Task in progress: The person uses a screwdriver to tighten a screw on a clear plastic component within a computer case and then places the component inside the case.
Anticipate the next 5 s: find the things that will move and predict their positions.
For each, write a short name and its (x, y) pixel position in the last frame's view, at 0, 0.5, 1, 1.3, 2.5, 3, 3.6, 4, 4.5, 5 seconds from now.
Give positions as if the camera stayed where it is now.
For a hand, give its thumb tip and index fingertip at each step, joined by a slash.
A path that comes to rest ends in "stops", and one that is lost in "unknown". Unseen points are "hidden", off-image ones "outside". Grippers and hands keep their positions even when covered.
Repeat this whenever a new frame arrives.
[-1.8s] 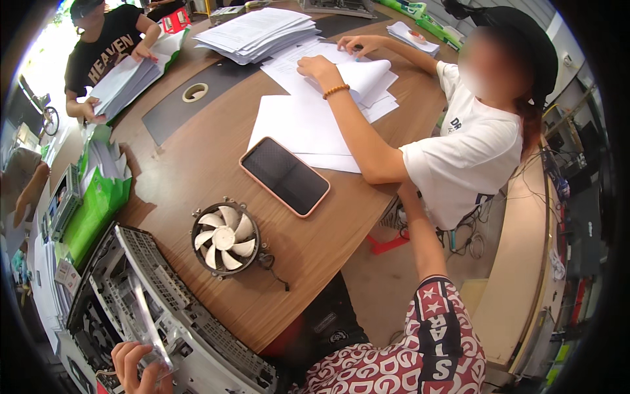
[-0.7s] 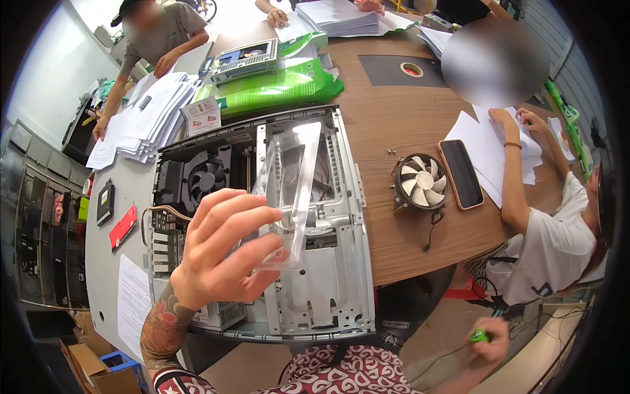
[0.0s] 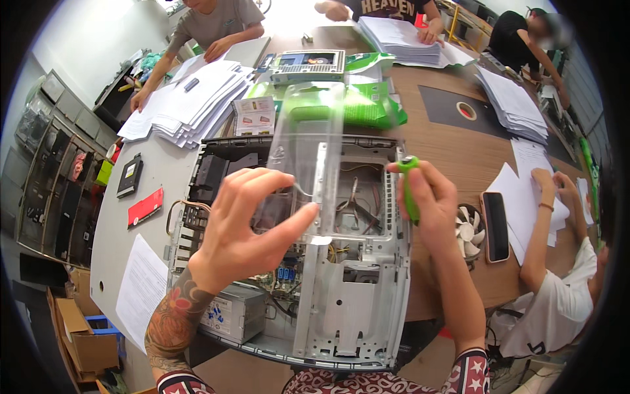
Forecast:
clear plastic packaging tray: (307, 158) (308, 164) (293, 161) (303, 163) (316, 154) stops
green-handled screwdriver: (408, 182) (426, 173) (419, 182) (416, 173) (339, 72) (328, 72) (324, 77) (326, 74) (335, 76) (326, 78)
left hand: (286, 219)/(307, 206) (281, 212)/(303, 193) (265, 196)/(271, 182) (278, 209)/(271, 195) (293, 211)/(320, 195) (302, 211)/(320, 190) stops
right hand: (411, 170)/(390, 168) (443, 162)/(414, 156) (441, 166)/(407, 159) (419, 176)/(411, 156) (312, 40)/(337, 64) (301, 37)/(328, 58) (302, 42)/(327, 63) (303, 35)/(328, 57) (304, 36)/(327, 56) (302, 44)/(332, 64)

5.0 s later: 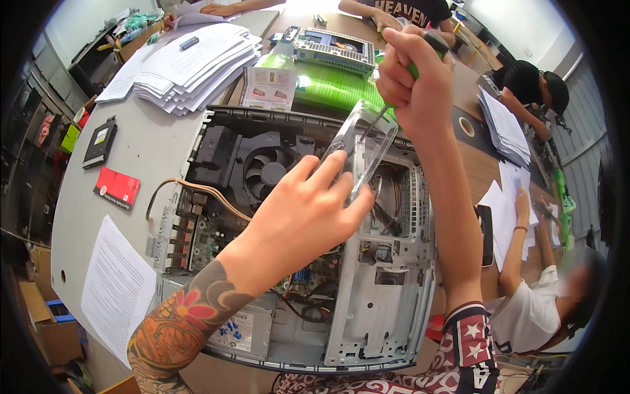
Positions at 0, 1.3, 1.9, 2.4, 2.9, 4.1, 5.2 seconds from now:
clear plastic packaging tray: (360, 148) (340, 167) (340, 167) (340, 167) (354, 155) (358, 154) (335, 136)
green-handled screwdriver: (406, 75) (370, 41) hidden hidden (404, 73) (389, 74) (478, 81)
right hand: (392, 31)/(416, 64) (334, 38)/(347, 66) (374, 39)/(369, 41) (368, 46)/(369, 37) (383, 40)/(404, 67) (359, 51)/(365, 68) (490, 31)/(494, 66)

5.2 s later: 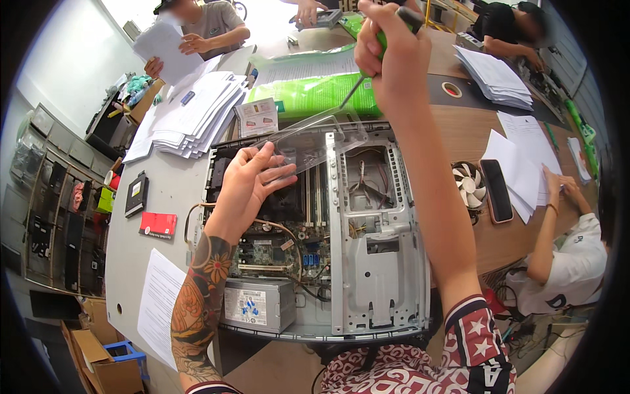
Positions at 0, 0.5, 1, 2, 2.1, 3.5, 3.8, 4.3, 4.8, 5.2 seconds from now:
clear plastic packaging tray: (310, 141) (297, 124) (308, 111) (324, 134) (326, 131) (308, 141) (315, 139) stops
green-handled screwdriver: (379, 49) (419, 85) (396, 90) (379, 117) (382, 119) (328, 69) (332, 65) hidden hidden hidden
left hand: (265, 144)/(268, 150) (230, 140)/(239, 138) (254, 152)/(247, 145) (292, 173)/(315, 140) (290, 171)/(315, 141) (287, 176)/(322, 147) (303, 157)/(306, 110) (365, 58)/(351, 45) (391, 36)/(365, 52) (397, 51)/(374, 55)
right hand: (369, 1)/(384, 29) (374, 78)/(385, 71) (352, 110)/(370, 61) (370, 125)/(359, 109) (374, 127)/(360, 110) (298, 54)/(317, 69) (297, 58)/(321, 68) (293, 67)/(304, 80) (293, 68)/(294, 49) (307, 66)/(311, 75)

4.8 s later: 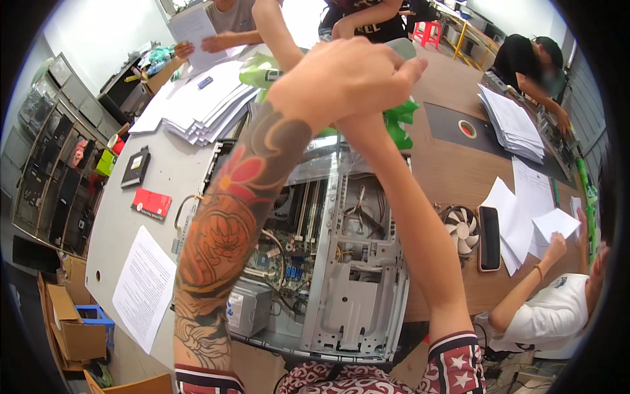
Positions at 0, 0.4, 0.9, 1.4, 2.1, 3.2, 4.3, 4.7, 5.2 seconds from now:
clear plastic packaging tray: (320, 161) (320, 161) (320, 161) (320, 161) (322, 148) (322, 144) (301, 148) (314, 154) (320, 146)
green-handled screwdriver: hidden hidden hidden (338, 131) (368, 104) (378, 116) (323, 77) (370, 100) (357, 91)
left hand: (416, 69)/(385, 78) (418, 85)/(395, 83) (394, 42)/(390, 26) (385, 37)/(393, 35) (309, 177)/(323, 150) (295, 176)/(313, 161) (273, 172)/(300, 154) (279, 174)/(303, 157) (292, 178)/(323, 158)
right hand: (310, 81)/(314, 60) (324, 82)/(326, 91) (308, 83)/(316, 95) (331, 73)/(334, 84) (346, 76)/(363, 92) (364, 81)/(379, 103) (303, 81)/(314, 91) (334, 85)/(344, 101) (336, 78)/(352, 85)

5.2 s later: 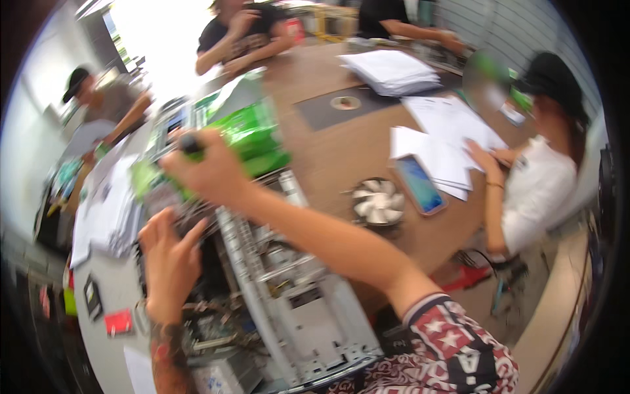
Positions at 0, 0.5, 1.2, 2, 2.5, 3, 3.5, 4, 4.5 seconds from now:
clear plastic packaging tray: (197, 211) (202, 216) (190, 217) (189, 222) stops
green-handled screwdriver: (191, 150) (208, 143) (186, 151) (170, 151) hidden hidden hidden (170, 165) (195, 158)
left hand: (193, 250)/(203, 220) (191, 252)/(195, 231) (192, 255)/(193, 233) (178, 237)/(169, 220) (167, 100)/(170, 107) (206, 108)/(192, 120) (180, 116)/(180, 103) (152, 200)/(131, 160) (192, 251)/(183, 218)
right hand: (168, 151)/(185, 146) (176, 151)/(185, 158) (158, 163)/(172, 169) (147, 163)/(164, 172) (140, 163)/(153, 173) (153, 147)/(152, 134) (151, 177)/(157, 166) (147, 176)/(163, 182) (163, 167)/(180, 176)

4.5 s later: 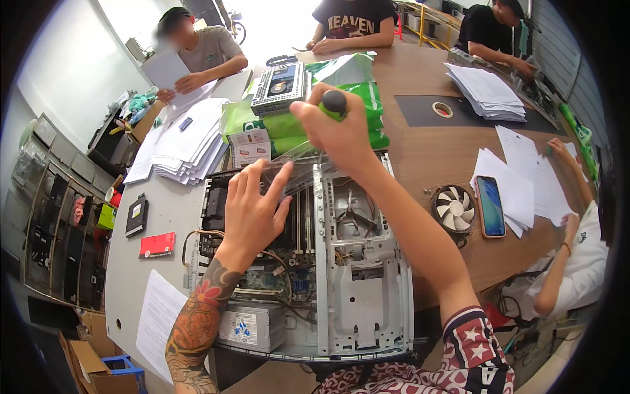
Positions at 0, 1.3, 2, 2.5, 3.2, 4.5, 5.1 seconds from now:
green-handled screwdriver: (332, 110) (289, 106) (283, 91) (273, 106) (288, 102) (299, 99) (284, 97)
left hand: (282, 198)/(289, 163) (276, 199)/(276, 187) (271, 197)/(267, 178) outside (309, 59)/(318, 32) (330, 37)/(342, 15) outside
right hand: (297, 107)/(310, 121) (268, 110)/(278, 99) (258, 100)/(271, 114) (252, 111)/(265, 121) (255, 106)/(262, 99) (277, 115)/(287, 118) (261, 105)/(272, 113)

